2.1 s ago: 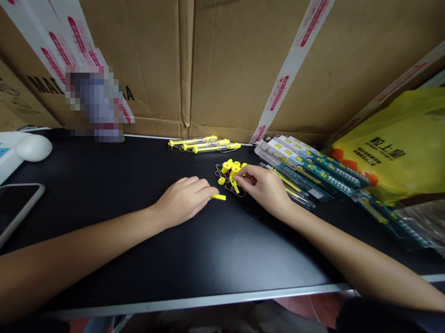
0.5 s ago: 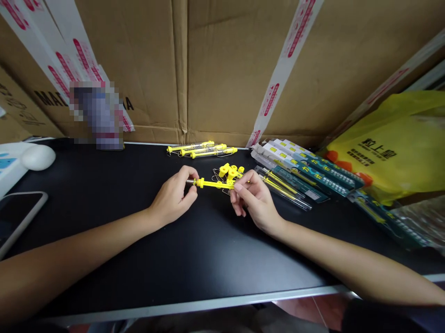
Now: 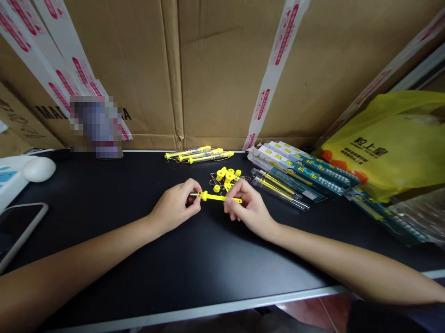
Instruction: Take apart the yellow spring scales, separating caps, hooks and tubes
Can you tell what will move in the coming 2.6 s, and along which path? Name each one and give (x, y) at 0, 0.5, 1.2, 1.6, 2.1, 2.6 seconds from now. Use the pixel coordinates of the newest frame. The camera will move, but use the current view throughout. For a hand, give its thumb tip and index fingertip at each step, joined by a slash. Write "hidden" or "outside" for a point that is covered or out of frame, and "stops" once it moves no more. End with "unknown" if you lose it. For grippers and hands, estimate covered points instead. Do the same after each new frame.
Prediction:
yellow inner rod: (220, 198) (223, 213) (205, 189) (202, 184) (206, 190) (214, 208)
yellow ring cap: (204, 196) (214, 211) (226, 198) (216, 190) hidden hidden
left hand: (197, 200)/(200, 196) (206, 212)/(208, 209) (185, 175)/(185, 182) (186, 174)/(185, 180) (194, 182)/(194, 182) (205, 205)/(208, 203)
right hand: (226, 198)/(233, 199) (215, 219)/(214, 205) (223, 204)/(227, 199) (231, 188)/(234, 184) (231, 187)/(224, 186) (218, 214)/(219, 211)

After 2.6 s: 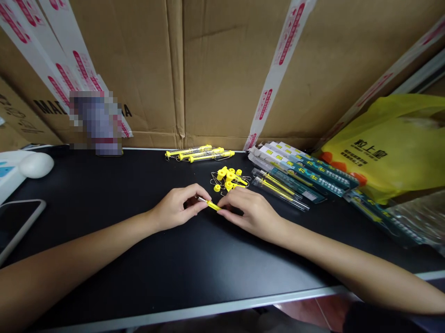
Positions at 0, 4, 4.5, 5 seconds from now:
yellow inner rod: (215, 207) hidden hidden (274, 189)
right hand: (219, 213)/(220, 210) (267, 186)/(264, 187) (259, 185)/(262, 182) (204, 261)/(221, 256)

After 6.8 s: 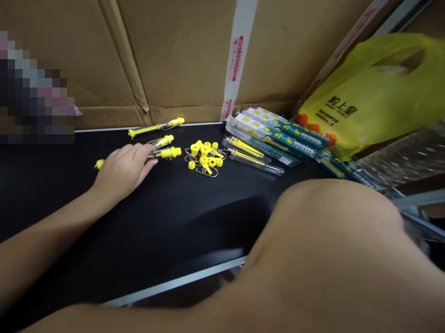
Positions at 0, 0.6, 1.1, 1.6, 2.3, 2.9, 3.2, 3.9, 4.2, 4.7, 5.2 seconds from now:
yellow spring scale: (140, 158) (153, 83) (102, 54) (108, 89) (83, 83) (153, 193) (153, 192) stops
small yellow screw cap: (179, 152) (172, 46) (129, 42) (80, 37) outside (195, 187) stops
yellow spring scale: (150, 145) (163, 134) (163, 134) (166, 133) (159, 132) stops
left hand: (155, 161)/(153, 152) (164, 89)/(154, 75) (110, 52)/(86, 35) (114, 80)/(101, 75) (65, 50)/(81, 57) (173, 195)/(184, 181) (170, 192)/(181, 181) (170, 192)/(180, 184) stops

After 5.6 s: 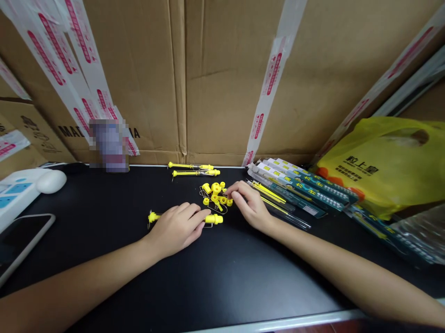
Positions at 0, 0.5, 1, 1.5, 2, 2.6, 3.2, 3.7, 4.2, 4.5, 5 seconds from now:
small yellow screw cap: (220, 219) (220, 219) (220, 225) stops
left hand: (201, 222)/(209, 213) (208, 229)/(212, 211) (207, 230)/(203, 220) (207, 233)/(202, 223) (207, 233)/(200, 225) stops
right hand: (232, 193)/(227, 197) (220, 217)/(225, 226) (218, 231)/(224, 229) (218, 230)/(222, 231) (217, 229)/(222, 231) (217, 231)/(222, 232) (217, 230)/(222, 232) (218, 230)/(222, 231) (217, 231)/(220, 231) (216, 235)/(220, 227) (216, 235)/(219, 229)

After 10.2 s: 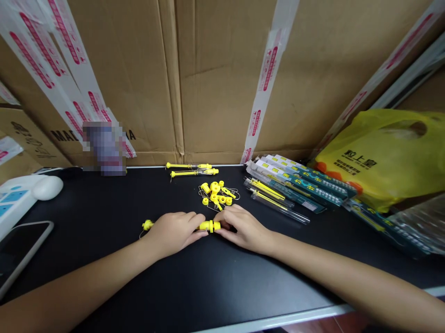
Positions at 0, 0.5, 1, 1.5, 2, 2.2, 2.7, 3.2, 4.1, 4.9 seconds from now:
yellow inner rod: (272, 202) (272, 202) (272, 202) (272, 202) (272, 202) (273, 203) (276, 207) (272, 214) hidden hidden
small yellow screw cap: (217, 226) (217, 224) (236, 196) (238, 200) (235, 199) (235, 199) (235, 199) (235, 199) hidden hidden
clear plastic tube: (280, 209) (280, 209) (280, 209) (296, 217) (297, 219) (296, 208) (293, 217) (292, 231) (300, 216) (299, 219)
right hand: (216, 231)/(216, 226) (216, 230)/(219, 226) (234, 199)/(238, 204) (240, 202)/(242, 202) (241, 194)/(236, 193) (244, 191)/(239, 194) (232, 206)/(231, 207) (214, 236)/(214, 223) (236, 204)/(239, 206) (231, 214)/(235, 214)

